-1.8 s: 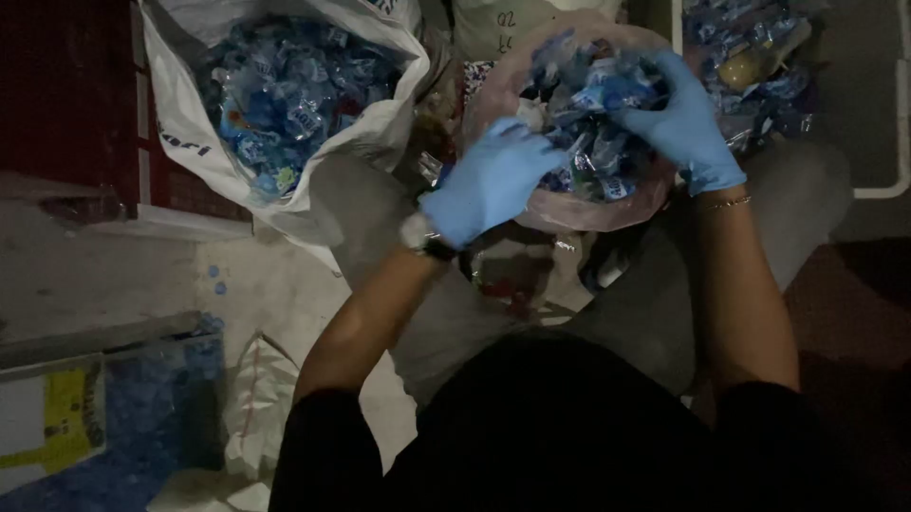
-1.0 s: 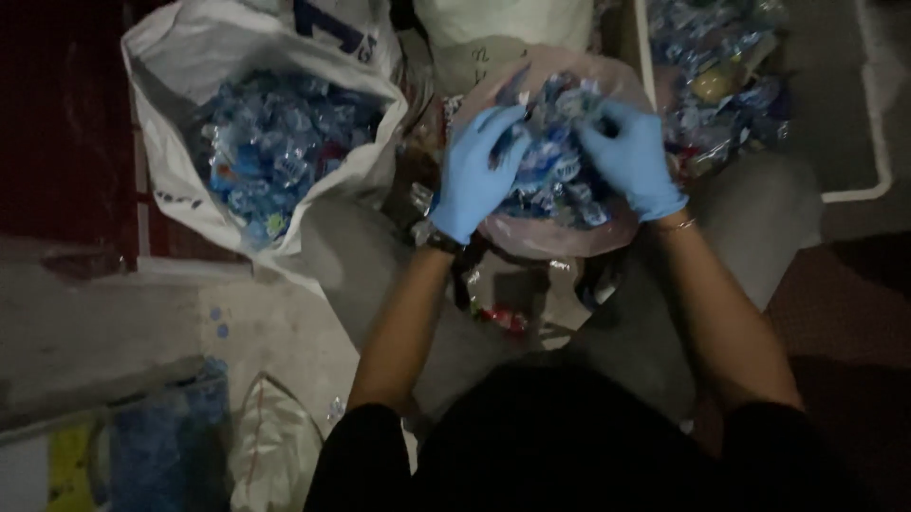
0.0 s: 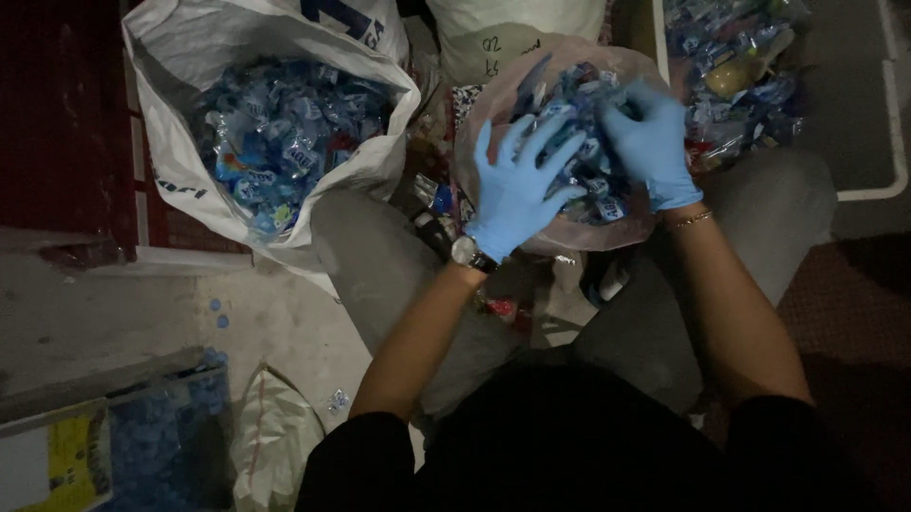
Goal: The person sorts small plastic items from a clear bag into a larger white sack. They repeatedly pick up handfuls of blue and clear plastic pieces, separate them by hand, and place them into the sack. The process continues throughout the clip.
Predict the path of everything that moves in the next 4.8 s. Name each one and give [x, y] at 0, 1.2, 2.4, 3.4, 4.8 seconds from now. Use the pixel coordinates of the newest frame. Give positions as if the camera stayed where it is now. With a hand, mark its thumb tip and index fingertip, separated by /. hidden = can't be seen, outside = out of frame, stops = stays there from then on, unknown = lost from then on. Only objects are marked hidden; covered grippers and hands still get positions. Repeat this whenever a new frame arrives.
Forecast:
bunch of blue plastic labels: [569, 114] [263, 79] hidden hidden hidden
blue plastic label: hidden hidden [600, 128] [471, 108] hidden
left hand: [582, 189]/[580, 133] [281, 93]/[241, 47] [509, 148]/[511, 120] [482, 103]/[474, 97] [546, 174]/[567, 153]
right hand: [605, 106]/[601, 100] [630, 93]/[641, 79] [632, 140]/[632, 128] [553, 165]/[552, 160] [616, 187]/[618, 175]

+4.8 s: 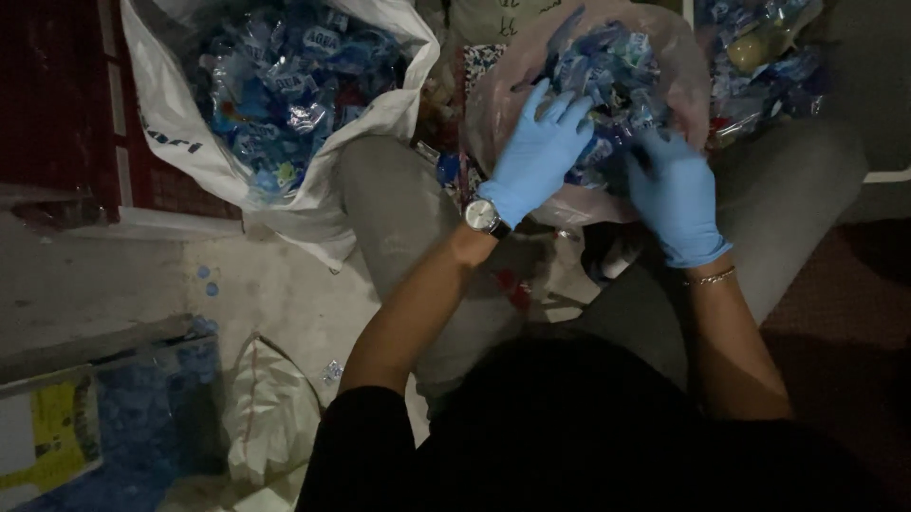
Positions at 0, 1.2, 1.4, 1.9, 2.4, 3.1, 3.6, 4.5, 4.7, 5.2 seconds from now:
dark green plastic strip: hidden hidden hidden hidden hidden hidden hidden [584, 125] [585, 124] [634, 88]
small clear blue label: [643, 117] [577, 95] [545, 100] hidden hidden hidden hidden hidden hidden hidden
left hand: [558, 144]/[581, 123] [564, 96]/[570, 80] [555, 95]/[554, 73] [314, 52]/[284, 11] [515, 123]/[530, 87] [487, 126]/[481, 136] [486, 126]/[482, 132] [535, 133]/[552, 87] [541, 129]/[563, 89] [521, 119]/[517, 105]
right hand: [634, 161]/[637, 148] [591, 116]/[588, 113] [604, 104]/[593, 98] [581, 139]/[580, 121] [578, 123]/[579, 114] [519, 151]/[530, 125] [577, 109]/[586, 94] [599, 107]/[602, 98] [600, 109]/[600, 96] [650, 66]/[645, 65]

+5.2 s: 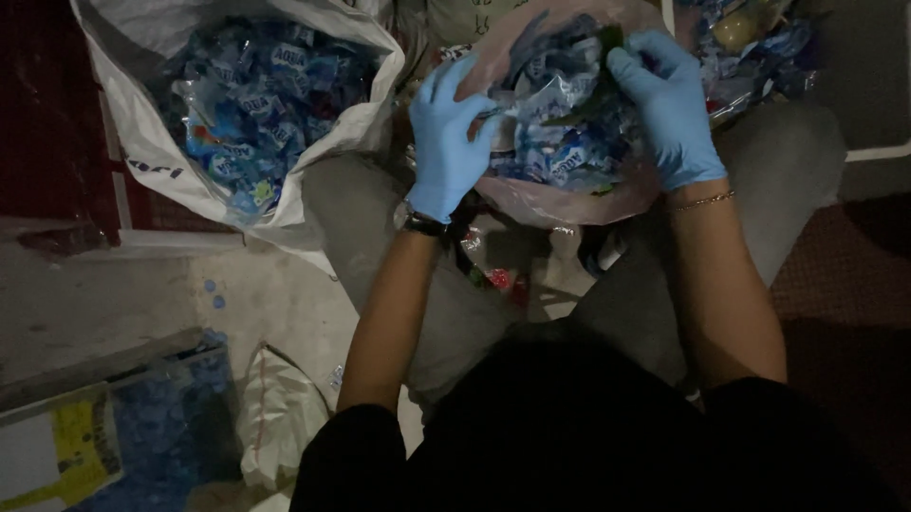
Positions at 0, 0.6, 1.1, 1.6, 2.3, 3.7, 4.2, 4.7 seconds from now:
dark green plastic strip: [604, 82] [642, 46] [632, 74] [635, 90] [598, 92] [720, 75] hidden hidden
long clear and blue label: [538, 100] [515, 102] [514, 103] [513, 103] [513, 106] [514, 105] [521, 101] [509, 105]
right hand: [617, 60]/[613, 59] [659, 39]/[665, 25] [637, 54]/[652, 53] [645, 48]/[646, 46] [606, 89]/[604, 76] [766, 9]/[742, 7] unknown

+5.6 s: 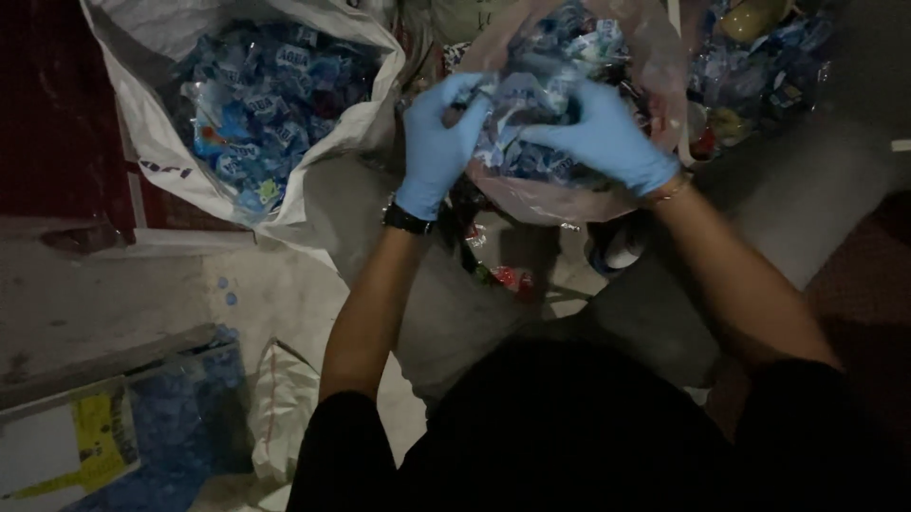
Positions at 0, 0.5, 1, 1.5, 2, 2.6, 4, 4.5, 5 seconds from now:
long clear and blue label: [501, 102] [435, 56] [236, 81] hidden hidden hidden hidden hidden hidden
light blue printed wrapper: hidden [546, 98] [624, 55] [679, 44] [700, 13] [580, 51] hidden hidden hidden
handful of blue wrappers: hidden hidden hidden hidden hidden hidden [610, 89] [634, 65] [605, 76]
left hand: [483, 102]/[485, 77] [370, 58]/[366, 34] [246, 114]/[228, 106] [537, 110]/[555, 47] [506, 90]/[522, 72] [290, 99]/[277, 48] [298, 110]/[283, 125] [328, 88]/[290, 40] [564, 138]/[594, 114]
right hand: [528, 136]/[530, 79] [559, 91]/[557, 73] [631, 42]/[609, 31] [645, 57]/[656, 35] outside [619, 23]/[605, 18] [615, 116]/[617, 109] [631, 104]/[624, 69] [598, 107]/[590, 99]

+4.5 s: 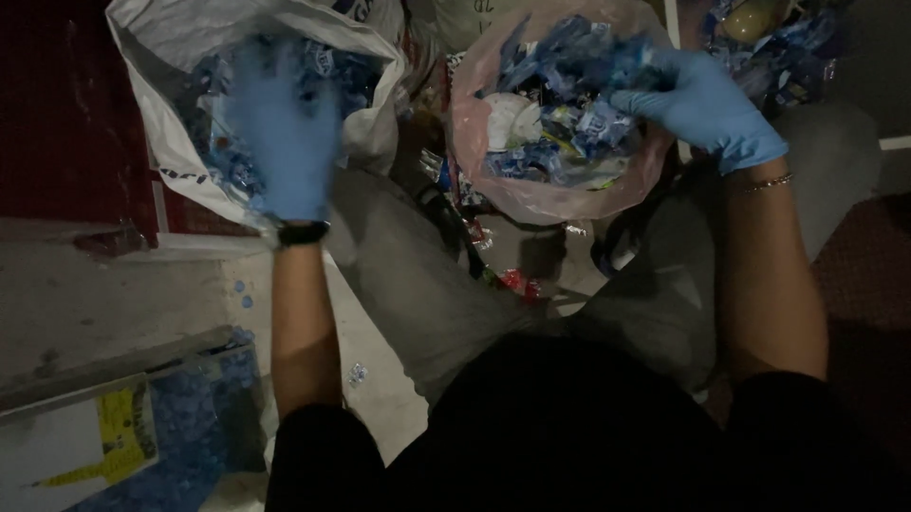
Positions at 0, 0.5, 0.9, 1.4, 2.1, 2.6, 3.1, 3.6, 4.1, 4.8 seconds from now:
handful of blue wrappers: [626, 68] [597, 79] [480, 86] [274, 125] hidden hidden hidden hidden hidden hidden
crumpled blue bottle labels: hidden hidden hidden hidden [535, 153] [549, 88] [559, 97] [300, 59] [245, 114] hidden
clump of blue and clear labels: hidden hidden hidden hidden hidden hidden hidden [569, 76] [558, 79] [569, 98]
left hand: [330, 93]/[294, 48] [558, 139]/[586, 116] [437, 104]/[443, 76] [283, 126]/[267, 117] [447, 146]/[454, 102] [444, 143]/[449, 105] [542, 113]/[547, 84] [293, 49]/[291, 34] [268, 125]/[249, 98] [547, 110]/[549, 73]
right hand: [624, 106]/[616, 72] [591, 109]/[584, 101] [601, 105]/[607, 96] [607, 100]/[621, 75] [546, 167]/[553, 158] [576, 117]/[574, 99] [568, 122]/[556, 101] [584, 100]/[571, 79] [580, 99]/[571, 80] [583, 91]/[587, 80]

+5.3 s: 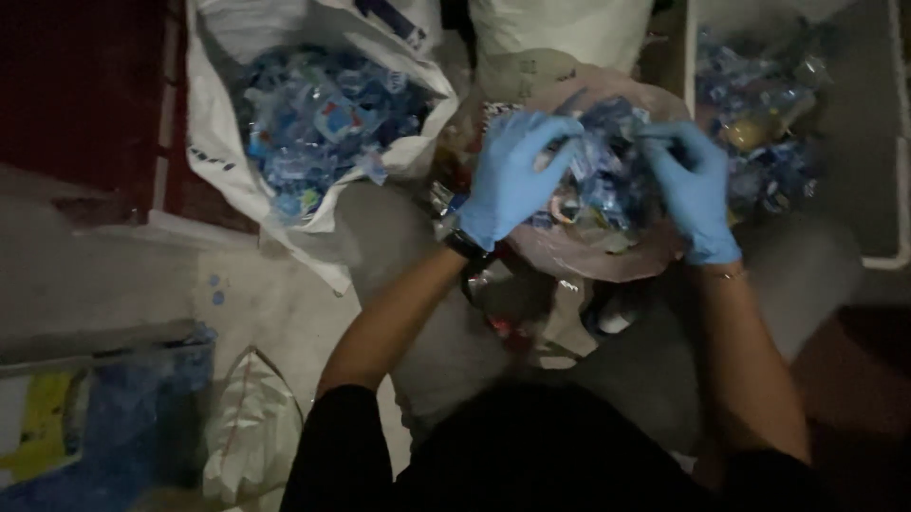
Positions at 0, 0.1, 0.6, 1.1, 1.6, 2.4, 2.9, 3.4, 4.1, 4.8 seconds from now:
round translucent plastic lid: hidden hidden hidden hidden [579, 169] [830, 90] [764, 149] [764, 149] [764, 149] hidden
round whitish plastic lid: hidden hidden hidden hidden hidden [555, 183] [598, 131] [749, 116] [749, 116] hidden
clump of blue and clear labels: [595, 149] [525, 128] [289, 115] hidden hidden hidden hidden hidden hidden hidden
left hand: [573, 140]/[577, 130] [502, 121]/[511, 103] [312, 129]/[292, 123] [488, 161]/[508, 138] [485, 168]/[500, 145] [490, 172]/[503, 150] [486, 171]/[500, 151] [488, 170]/[500, 154] [486, 165]/[505, 153] [490, 173]/[503, 157]
right hand: [644, 146]/[642, 137] [656, 146]/[652, 141] [639, 155]/[634, 141] [552, 181]/[549, 154] [612, 152]/[614, 143] [582, 170]/[590, 151] [636, 126]/[639, 123] [772, 99]/[773, 93] [552, 210]/[560, 195] [690, 125]/[701, 123]

